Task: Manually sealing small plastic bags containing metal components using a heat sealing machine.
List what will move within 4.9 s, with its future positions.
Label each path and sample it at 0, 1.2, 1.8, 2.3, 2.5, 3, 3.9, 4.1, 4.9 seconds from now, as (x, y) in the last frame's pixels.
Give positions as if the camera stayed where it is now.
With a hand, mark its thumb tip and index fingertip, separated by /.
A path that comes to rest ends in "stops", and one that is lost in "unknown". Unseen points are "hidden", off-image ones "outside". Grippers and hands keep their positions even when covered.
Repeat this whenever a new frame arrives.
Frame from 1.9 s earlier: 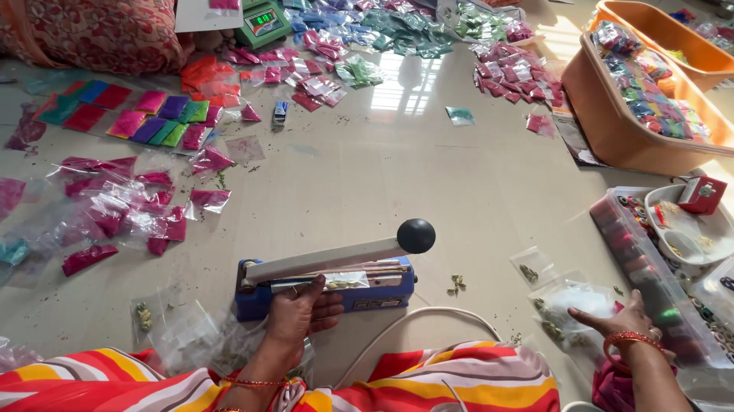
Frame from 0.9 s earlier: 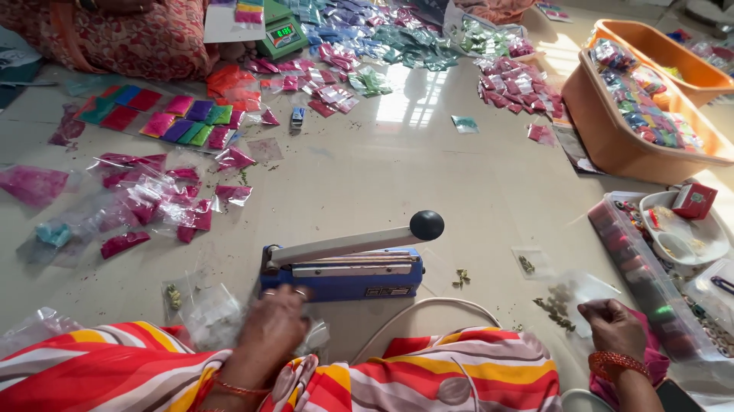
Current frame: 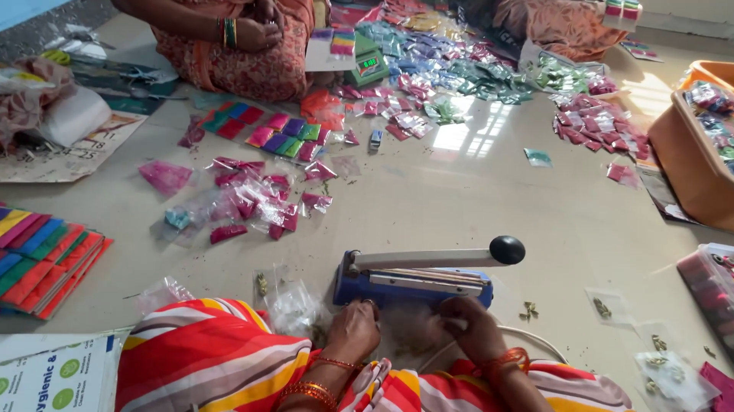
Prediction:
bunch of small clear bags: (411, 330) (405, 345) stops
small clear bag of metal pieces: hidden (422, 301) (422, 291) (422, 284) (422, 283) (425, 289) (322, 300) (297, 302) (297, 302)
small clear bag of metal pieces: hidden hidden hidden hidden hidden hidden hidden (397, 323) (421, 311)
left hand: (368, 322)/(371, 318) (416, 298)/(412, 308) (419, 293)/(419, 298) (409, 292)/(412, 298) (400, 295)/(402, 302) (392, 293)/(396, 297) (332, 296)/(318, 283) (371, 332)/(357, 321) (421, 309)/(418, 307)
right hand: (445, 323)/(445, 308) (441, 300)/(444, 307) (477, 234)/(491, 218) (453, 237)/(469, 244) (462, 235)/(481, 243) (461, 294)/(469, 269) (422, 331)/(432, 320) (410, 338)/(425, 324) (434, 313)/(432, 314)

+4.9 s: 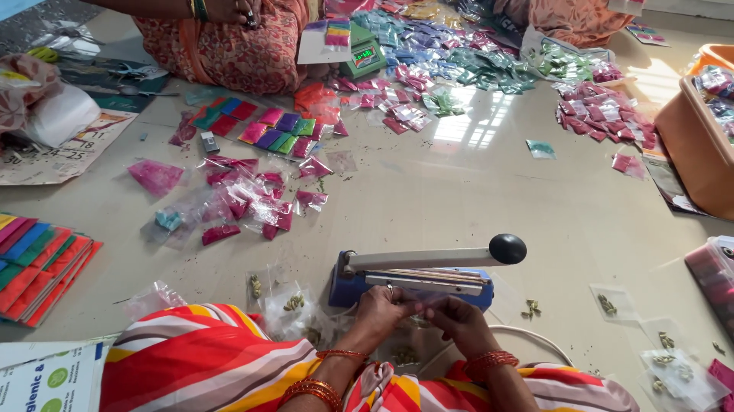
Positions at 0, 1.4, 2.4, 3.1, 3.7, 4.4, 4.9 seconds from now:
small clear bag of metal pieces: (420, 309) (423, 303) (424, 284) (418, 281) (415, 284) hidden hidden
left hand: (420, 308)/(417, 306) (407, 291)/(410, 298) (413, 287)/(413, 295) (399, 281)/(407, 293) (395, 275)/(410, 292) (333, 281)/(322, 270) (402, 310)/(394, 302)
right hand: (433, 311)/(432, 312) (440, 297)/(440, 303) (465, 236)/(477, 218) (463, 230)/(480, 238) (432, 295)/(439, 275) (418, 328)/(429, 327) (427, 307)/(431, 307)

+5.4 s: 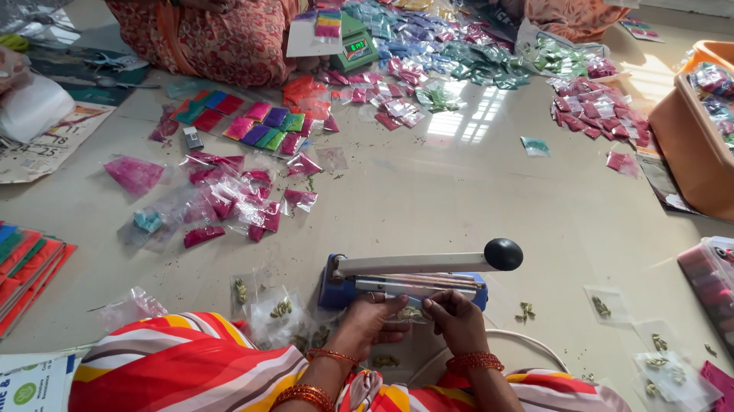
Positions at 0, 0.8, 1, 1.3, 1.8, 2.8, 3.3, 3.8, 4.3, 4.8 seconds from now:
small clear bag of metal pieces: (412, 307) (418, 304) (418, 300) (421, 299) (420, 297) (417, 289) (421, 289) (399, 286) hidden hidden
left hand: (402, 296)/(398, 301) (406, 302)/(404, 307) (404, 298)/(403, 302) (409, 295)/(404, 301) (406, 295)/(405, 301) (393, 286)/(401, 294) (382, 293)/(392, 306) (382, 281)/(390, 299) (339, 289)/(331, 287) (390, 337)/(382, 326)
right hand: (429, 302)/(430, 305) (435, 296)/(437, 301) (499, 274)/(493, 282) (488, 265)/(487, 260) (458, 301)/(463, 291) (457, 238)/(472, 248) (468, 282)/(486, 254) (392, 299)/(399, 270) (439, 316)/(445, 325) (413, 336)/(415, 335)

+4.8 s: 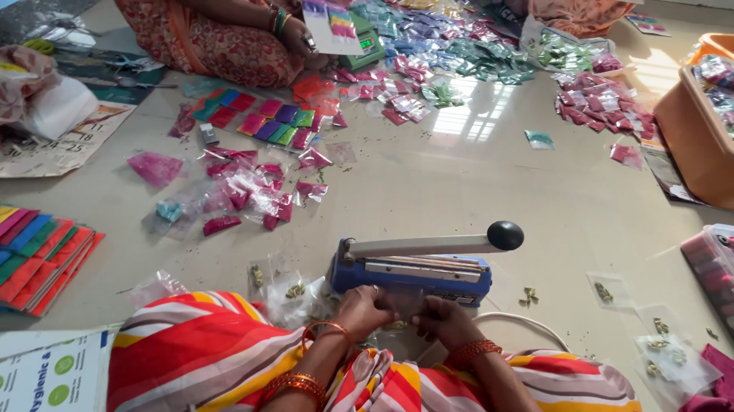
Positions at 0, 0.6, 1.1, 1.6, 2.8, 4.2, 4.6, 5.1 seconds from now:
small clear bag of metal pieces: (403, 304) (420, 292) (420, 279) (412, 274) (396, 272) hidden hidden hidden
small clear bag of metal pieces: hidden hidden hidden hidden hidden (412, 304) (421, 292) (419, 287)
left hand: (394, 319)/(386, 310) (414, 292)/(411, 300) (413, 284)/(413, 289) (405, 289)/(408, 295) (390, 269)/(398, 288) (413, 305)/(410, 306) (408, 292)/(406, 300) (409, 290)/(407, 295)
right hand: (416, 320)/(418, 319) (436, 284)/(438, 291) (515, 214)/(515, 213) (450, 231)/(462, 233) (399, 289)/(403, 263) (424, 302)/(425, 304) (436, 283)/(438, 289) (480, 271)/(477, 278)

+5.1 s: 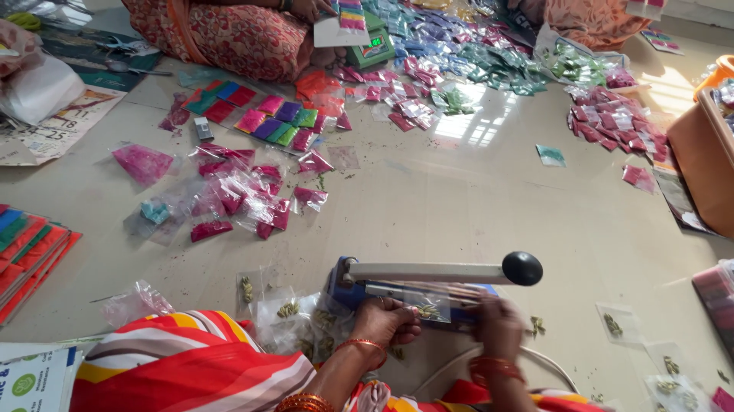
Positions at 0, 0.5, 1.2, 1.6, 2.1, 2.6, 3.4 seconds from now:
small clear bag of metal pieces: (427, 307) (426, 299) (424, 298) (423, 297) (411, 296) hidden hidden
small clear bag of metal pieces: (396, 351) (396, 351) (396, 351) (396, 351) (396, 351) (396, 351) (426, 315)
left hand: (416, 310)/(414, 314) (411, 301)/(412, 305) (390, 300)/(392, 306) (392, 299)/(393, 306) (399, 285)/(404, 300) (347, 310)/(341, 294) (421, 316)/(416, 323)
right hand: (493, 295)/(489, 301) (468, 250)/(487, 229) (478, 249)/(496, 244) (467, 305)/(470, 284) (429, 302)/(430, 281) (421, 344)/(427, 346) (442, 314)/(442, 319)

